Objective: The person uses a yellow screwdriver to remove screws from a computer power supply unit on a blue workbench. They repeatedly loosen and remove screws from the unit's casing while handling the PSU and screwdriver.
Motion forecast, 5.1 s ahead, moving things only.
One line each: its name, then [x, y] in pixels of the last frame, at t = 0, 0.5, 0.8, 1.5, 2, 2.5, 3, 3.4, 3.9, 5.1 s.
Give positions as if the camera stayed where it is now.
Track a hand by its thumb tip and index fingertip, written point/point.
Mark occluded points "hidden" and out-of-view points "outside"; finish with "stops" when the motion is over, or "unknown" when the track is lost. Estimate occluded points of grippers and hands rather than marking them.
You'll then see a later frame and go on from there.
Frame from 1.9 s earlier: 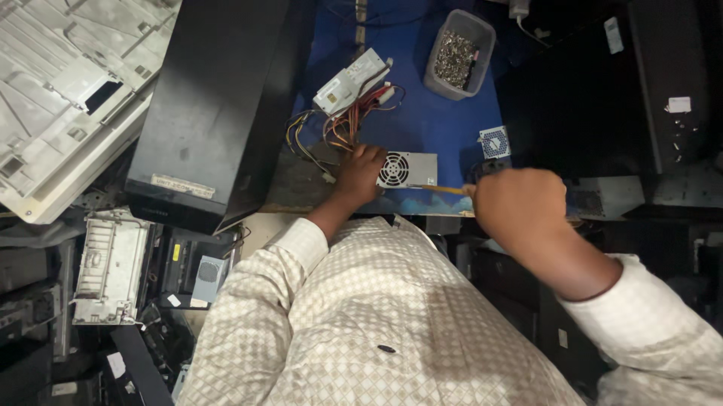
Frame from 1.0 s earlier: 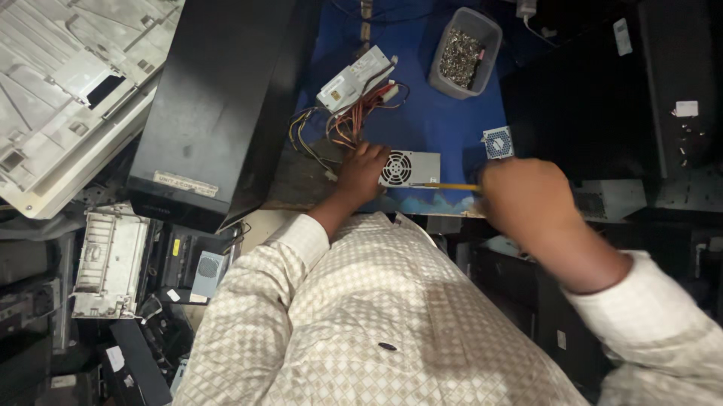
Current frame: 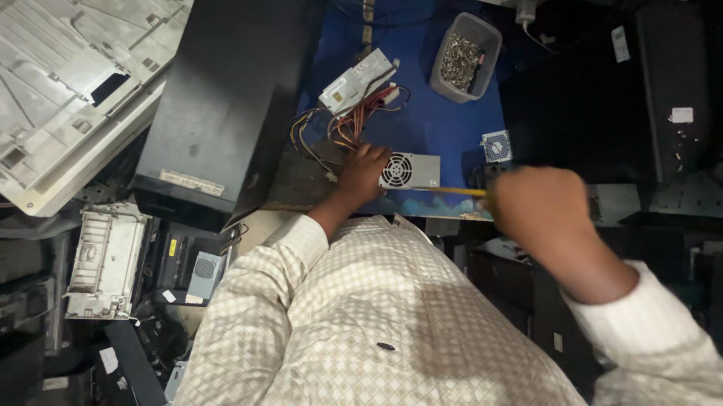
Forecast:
yellow screwdriver: [472, 192] [431, 191] [365, 187] [340, 177] [345, 185] [339, 188] [340, 191] [333, 192] [353, 203] [380, 222]
left hand: [383, 190]/[391, 152] [396, 205]/[399, 173] [379, 189]/[385, 194] [346, 188]/[340, 189] [350, 196]/[345, 195] [341, 202]/[339, 202] [346, 201]/[342, 196] [338, 203]/[333, 201] [370, 213]/[370, 209] [390, 203]/[395, 203]
right hand: [479, 210]/[511, 209] [462, 233]/[455, 234] [411, 245]/[408, 239] [509, 217]/[511, 217] [519, 198]/[524, 204] [520, 197]/[522, 202] [511, 200]/[515, 205] [513, 203]/[518, 207] [507, 214]/[505, 212] [383, 245]/[374, 236]

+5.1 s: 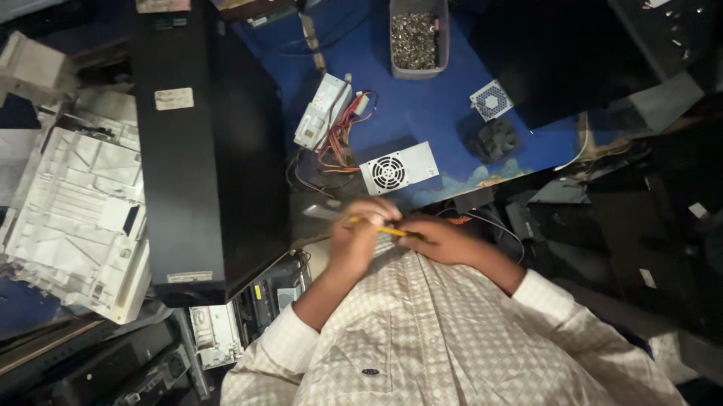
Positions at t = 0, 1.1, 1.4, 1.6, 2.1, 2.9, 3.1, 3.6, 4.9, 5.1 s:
yellow screwdriver: [386, 230] [407, 219] [417, 217] [434, 213] [445, 197] [458, 163] [454, 156] [451, 150] [359, 154] [370, 144]
left hand: [376, 220]/[382, 218] [319, 182]/[331, 177] [328, 184]/[333, 176] [326, 182]/[334, 178] [351, 163]/[359, 161] [375, 209]/[374, 207] [375, 207]/[372, 204] [373, 204]/[373, 199] [379, 155]/[378, 142] [386, 153]/[383, 140]
right hand: [404, 244]/[395, 236] [447, 248]/[437, 232] [459, 251]/[459, 230] [486, 249]/[484, 222] [498, 237]/[503, 208] [492, 179]/[489, 163] [485, 168]/[483, 153] [478, 161]/[481, 147] [354, 165]/[347, 144] [381, 154]/[359, 141]

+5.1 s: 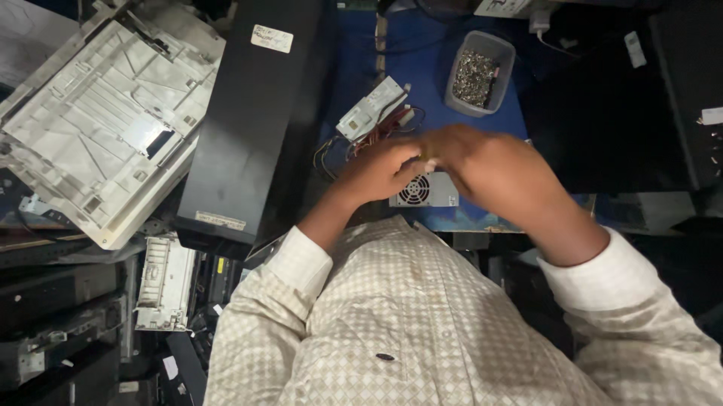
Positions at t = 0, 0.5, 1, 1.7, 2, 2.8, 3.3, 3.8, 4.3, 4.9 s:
yellow screwdriver: [426, 153] [435, 154] [431, 156] [424, 159] [425, 162] [428, 169] [425, 165] [419, 177] [371, 186] [404, 203]
left hand: [431, 169]/[430, 157] [429, 168]/[432, 161] [430, 177]/[433, 163] [422, 173]/[421, 160] [419, 172]/[417, 145] [427, 175]/[426, 158] [423, 172]/[424, 152] [418, 181]/[434, 162] [379, 184]/[360, 150] [412, 216]/[392, 180]
right hand: [445, 163]/[428, 144] [416, 157]/[454, 156] [455, 181]/[432, 155] [404, 167]/[439, 153] [434, 175]/[422, 154] [409, 170]/[440, 157] [407, 178]/[442, 155] [518, 182]/[519, 178] [560, 230]/[558, 230] [544, 205]/[549, 208]

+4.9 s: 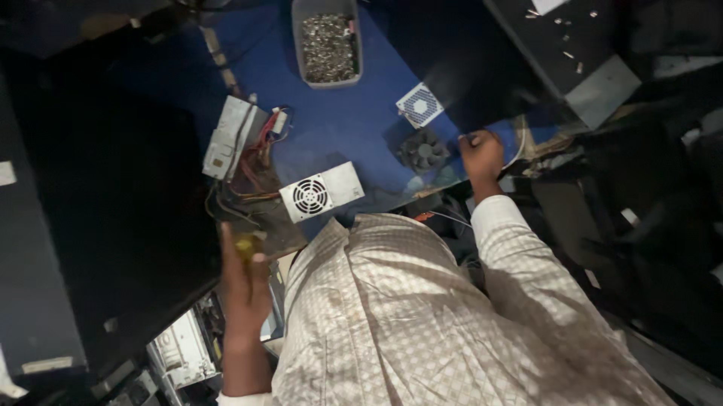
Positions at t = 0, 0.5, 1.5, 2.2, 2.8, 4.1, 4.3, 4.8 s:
yellow screwdriver: [246, 245] [250, 248] [256, 283] [317, 288] [388, 263] [333, 261] [331, 262] [314, 251]
left hand: [258, 255]/[226, 226] [281, 261]/[280, 247] [276, 313]/[271, 301] [236, 292]/[233, 288] [196, 263]/[195, 251] [217, 259]/[215, 247] [214, 262]/[211, 251] [227, 218]/[222, 206]
right hand: [461, 135]/[470, 135] [471, 139]/[473, 140] [290, 299]/[287, 264] [375, 272]/[381, 268] [435, 272]/[425, 272] [411, 255]/[405, 257] [409, 253]/[408, 260] [382, 286]/[385, 270]

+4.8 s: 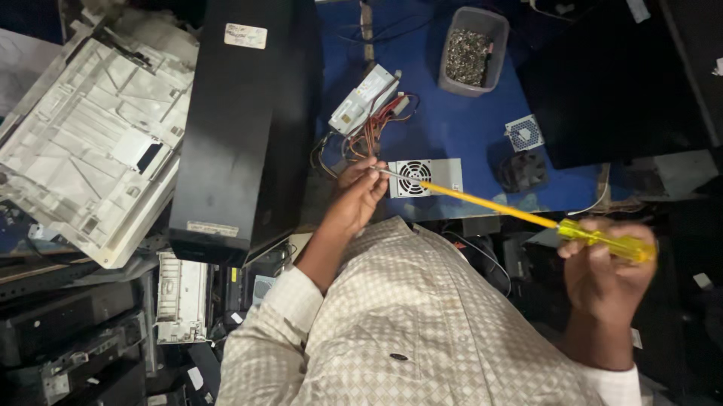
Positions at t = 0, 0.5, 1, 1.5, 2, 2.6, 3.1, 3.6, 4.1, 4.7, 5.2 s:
yellow screwdriver: [511, 211] [538, 184] [524, 158] [516, 154] [516, 153] [513, 153] [513, 153] [512, 153] [511, 153] [495, 135] [498, 135]
grey power supply with round fan grille: [426, 178] [428, 179] [431, 174] [433, 175] [433, 174] [431, 176] [430, 177] [430, 177] [430, 177] [462, 171] [462, 171]
left hand: [373, 174]/[373, 162] [407, 185]/[403, 172] [396, 195]/[395, 176] [397, 197]/[393, 177] [398, 196]/[393, 177] [397, 196]/[393, 178] [397, 197]/[393, 179] [397, 196]/[392, 179] [396, 196]/[392, 179] [478, 157]/[476, 133] [485, 152]/[489, 126]
right hand: [599, 247]/[607, 234] [574, 198]/[591, 189] [545, 169]/[562, 152] [538, 160]/[549, 144] [533, 160]/[546, 145] [531, 160]/[544, 145] [530, 161]/[544, 146] [530, 161]/[543, 144] [526, 162]/[539, 145] [460, 125]/[506, 127] [494, 149]/[509, 114]

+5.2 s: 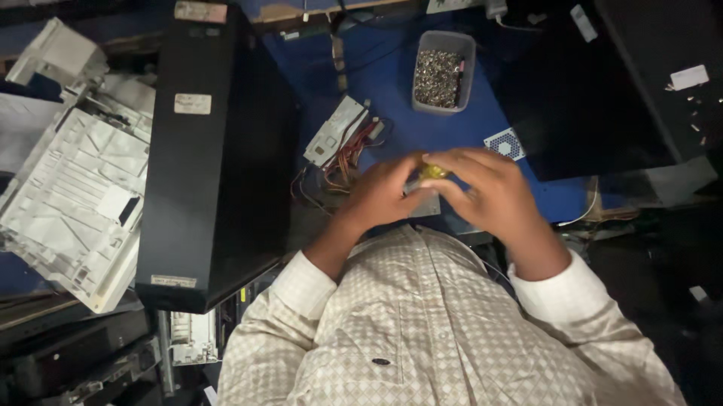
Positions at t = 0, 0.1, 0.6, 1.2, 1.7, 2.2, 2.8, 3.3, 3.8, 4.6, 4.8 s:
yellow screwdriver: [432, 171] [435, 171] [440, 175] [436, 181] [451, 164] [432, 169] [439, 157] [431, 167] [422, 170] [418, 179] [429, 167]
left hand: [428, 184]/[429, 159] [431, 182]/[430, 160] [428, 181]/[428, 160] [426, 191]/[436, 172] [435, 182]/[447, 157] [431, 177]/[437, 163] [434, 172]/[443, 152] [424, 176]/[426, 162] [427, 181]/[430, 160] [420, 188]/[421, 164] [420, 178]/[420, 151]
right hand: [423, 189]/[432, 156] [413, 182]/[438, 158] [433, 185]/[434, 156] [420, 190]/[438, 169] [427, 172]/[463, 163] [437, 178]/[438, 149] [430, 161]/[453, 147] [436, 167]/[427, 146] [452, 186]/[427, 154] [425, 197]/[429, 172] [417, 183]/[440, 163]

